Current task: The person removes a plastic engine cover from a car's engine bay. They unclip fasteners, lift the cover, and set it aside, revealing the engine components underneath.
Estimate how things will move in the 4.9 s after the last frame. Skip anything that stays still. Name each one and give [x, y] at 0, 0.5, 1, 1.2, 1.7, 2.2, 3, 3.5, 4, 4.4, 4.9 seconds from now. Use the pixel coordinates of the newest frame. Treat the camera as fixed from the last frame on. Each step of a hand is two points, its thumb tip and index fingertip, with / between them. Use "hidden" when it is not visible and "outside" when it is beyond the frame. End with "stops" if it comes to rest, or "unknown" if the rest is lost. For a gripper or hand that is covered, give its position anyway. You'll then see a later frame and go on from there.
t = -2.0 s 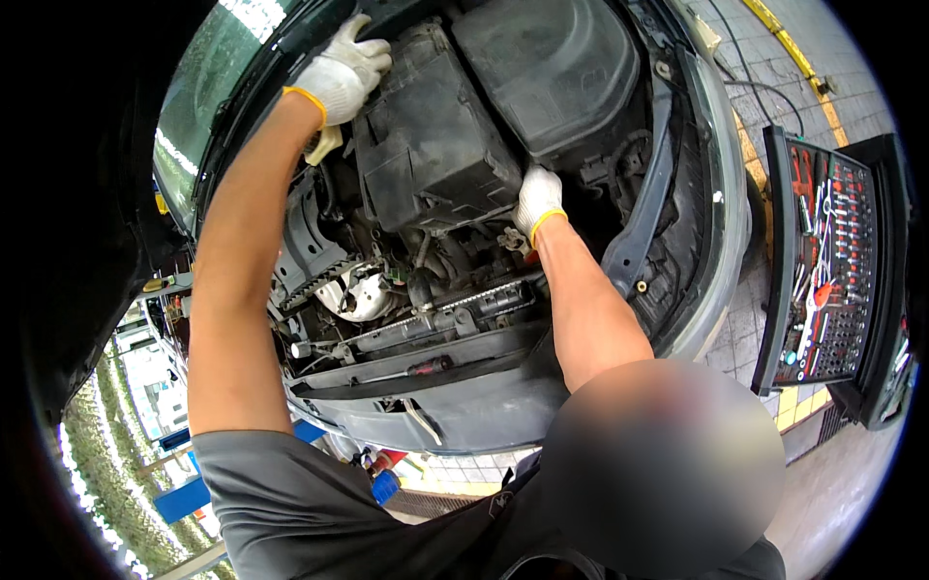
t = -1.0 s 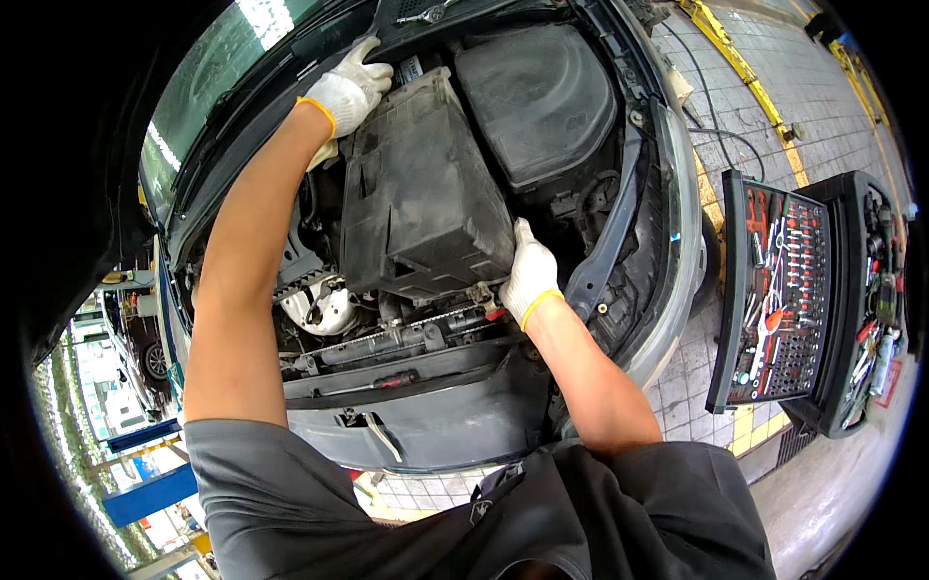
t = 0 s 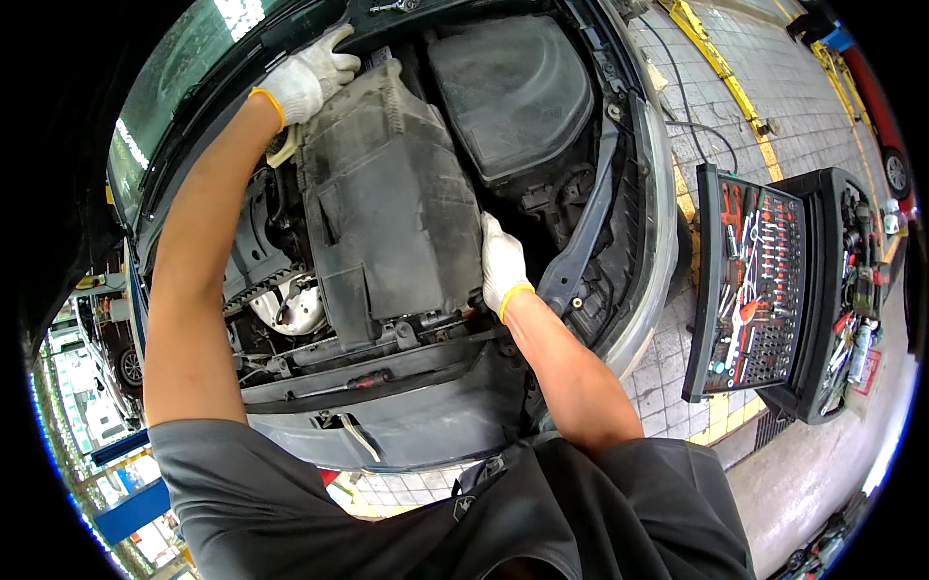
black plastic battery cover: [389, 206] [387, 206] [382, 212] [387, 217] [388, 226] [363, 257] [740, 153] [819, 280] [853, 393] [845, 371] [874, 254]
tool cart drawer with socket set: [749, 286] [749, 286] [749, 286] [749, 286] [749, 286] [749, 286] [749, 286] [749, 286] [759, 311] [755, 293] [787, 304]
left hand: [325, 86]/[344, 76] [349, 61]/[342, 38] [328, 75]/[319, 41] [353, 74]/[365, 59] [344, 91]/[359, 81] [220, 236]/[226, 216] [446, 324]/[431, 302] [430, 305]/[420, 290] [699, 371]/[675, 342] [722, 368]/[693, 343] [753, 278]/[745, 243]
right hand: [488, 213]/[468, 232] [483, 214]/[473, 231] [474, 215]/[457, 239] [487, 219]/[471, 248] [502, 218]/[478, 232] [488, 220]/[468, 233] [726, 252]/[706, 229] [774, 353]/[767, 326] [814, 422]/[814, 409] [801, 400]/[800, 391] [857, 325]/[853, 308]

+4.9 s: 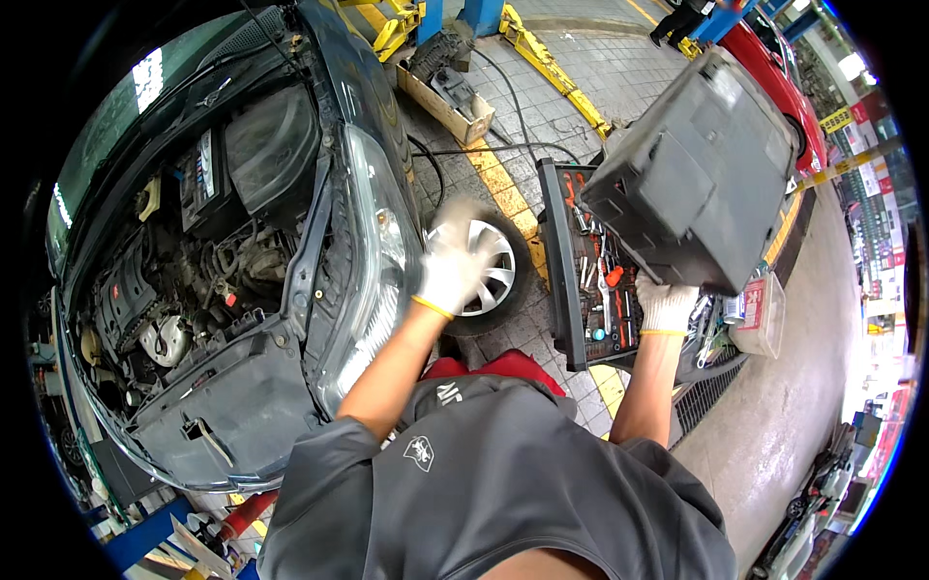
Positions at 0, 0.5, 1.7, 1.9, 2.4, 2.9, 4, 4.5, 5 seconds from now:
black plastic battery cover: [694, 174] [652, 116] [504, 92] [495, 108] [494, 81] [485, 73] stops
left hand: [495, 238]/[480, 209] [379, 174]/[354, 150] [367, 191]/[322, 197] [340, 177]/[307, 197] [348, 149]/[315, 158] [359, 172]/[323, 167] [278, 299]/[276, 306] [269, 298]/[271, 308] [275, 297]/[276, 301]
right hand: [693, 252]/[681, 238] [694, 181]/[676, 165] [521, 65]/[523, 76] [511, 74]/[515, 83] [491, 76]/[488, 73] [460, 86]/[459, 83] [309, 226]/[308, 216] [303, 222]/[311, 217] [307, 218]/[313, 214]

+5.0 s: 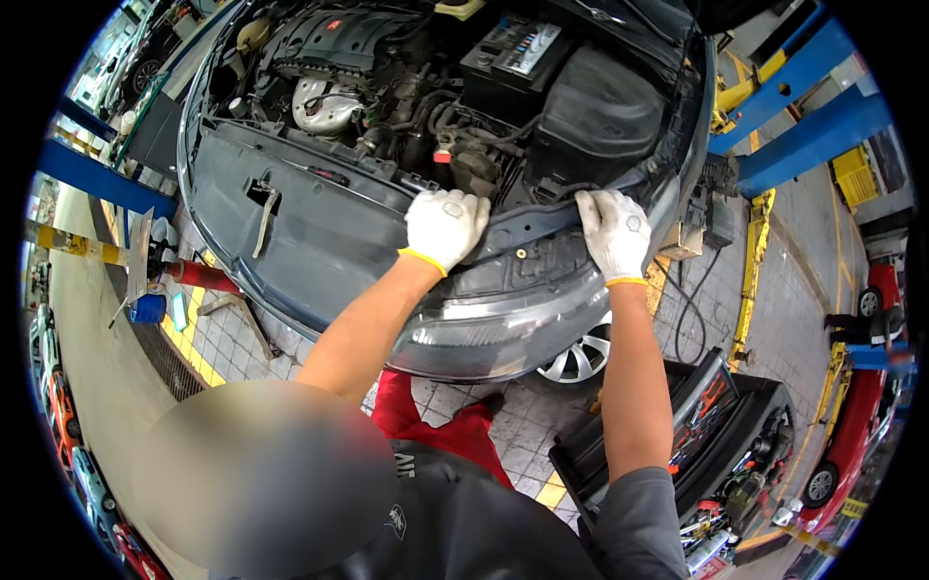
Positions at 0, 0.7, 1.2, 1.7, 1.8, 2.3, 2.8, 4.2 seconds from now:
left hand: [481, 207]/[474, 209] [504, 248]/[502, 240] [504, 256]/[503, 248] [504, 242]/[486, 239] [501, 237]/[483, 236] [501, 229]/[480, 237] [471, 202]/[447, 204] [466, 201]/[445, 199]
right hand: [586, 196]/[589, 199] [597, 209]/[614, 216] [592, 215]/[609, 222] [581, 201]/[600, 210] [586, 183]/[606, 197] [682, 157]/[683, 158] [673, 373]/[676, 376] [666, 443]/[667, 440]

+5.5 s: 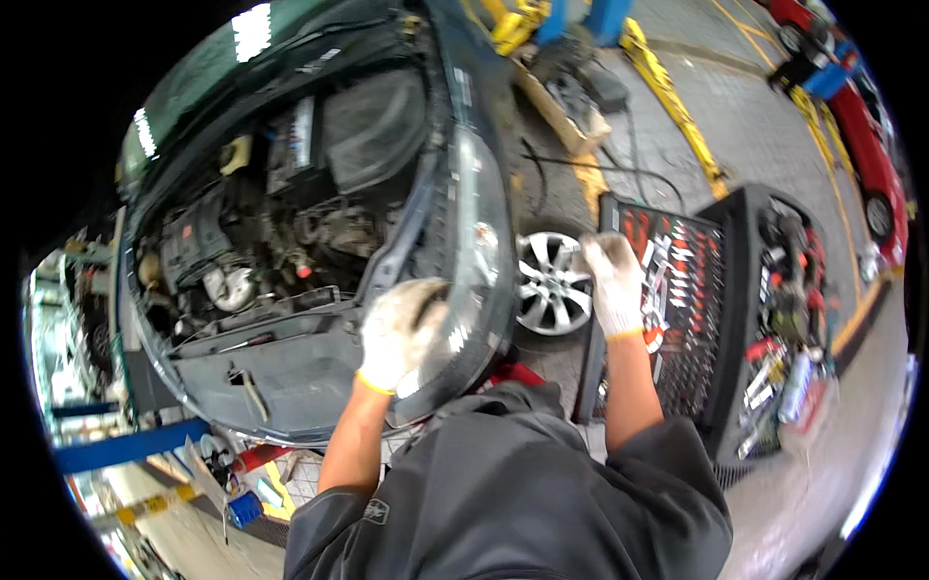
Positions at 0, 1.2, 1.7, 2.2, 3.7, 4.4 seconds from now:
ratchet wrench: [305, 74] [305, 74] [305, 74] [305, 74] [363, 433] [492, 335]
chrome deep socket: hidden [676, 233] hidden hidden [340, 412] hidden
chrome socket with extension: [289, 81] [289, 81] [289, 81] [289, 81] [369, 430] [479, 301]
left hand: [431, 308]/[423, 285] [347, 347]/[345, 335] [415, 316]/[412, 288] [350, 343]/[347, 333] [313, 393]/[338, 399] [335, 384]/[351, 376]
right hand: [599, 238]/[600, 241] [681, 237]/[683, 242] [442, 307]/[434, 287] [324, 101]/[316, 85] [366, 442]/[361, 427] [474, 333]/[484, 327]

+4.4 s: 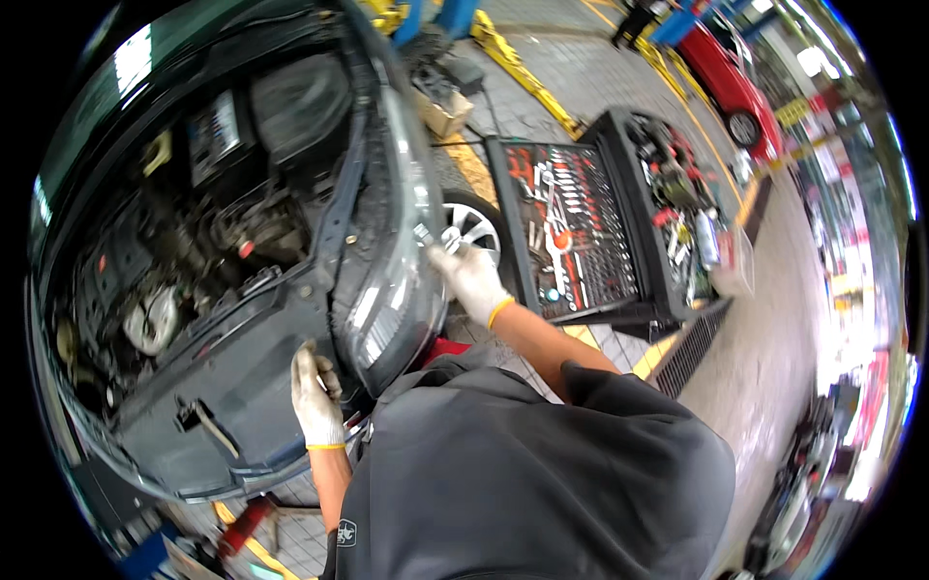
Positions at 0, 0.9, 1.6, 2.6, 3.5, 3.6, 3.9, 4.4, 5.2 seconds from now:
ratchet wrench: [450, 254] [435, 284] [349, 381] [313, 383] [228, 320] [208, 309] [189, 234] hidden hidden
chrome deep socket: hidden hidden [324, 387] [290, 374] [224, 302] [205, 292] [177, 235] hidden hidden
left hand: [304, 352]/[315, 344] [368, 331]/[364, 317] [325, 400]/[321, 381] [292, 384]/[284, 363] [216, 317]/[229, 299] [198, 302]/[214, 290] [176, 232]/[194, 235] [207, 167]/[208, 174] [208, 181]/[210, 181]
right hand: [434, 255]/[436, 256] [442, 272]/[428, 273] [324, 370]/[322, 364] [299, 369]/[306, 373] [269, 150]/[277, 132] [289, 87]/[300, 67] [290, 90]/[298, 75] [284, 96]/[290, 81] [282, 97]/[287, 82]

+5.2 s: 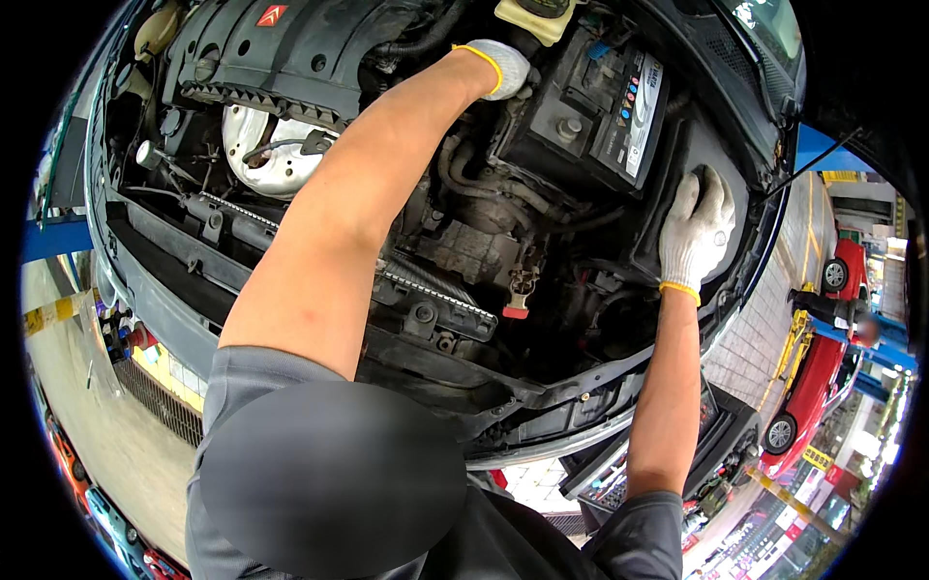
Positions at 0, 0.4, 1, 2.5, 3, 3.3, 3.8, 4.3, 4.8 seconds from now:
left hand: [496, 81]/[496, 81] [510, 89]/[512, 83] [498, 88]/[495, 87] [499, 87]/[494, 88] [505, 90]/[517, 79] [501, 88]/[516, 77] [495, 91]/[515, 75] [499, 84]/[497, 77] [517, 99]/[503, 88]

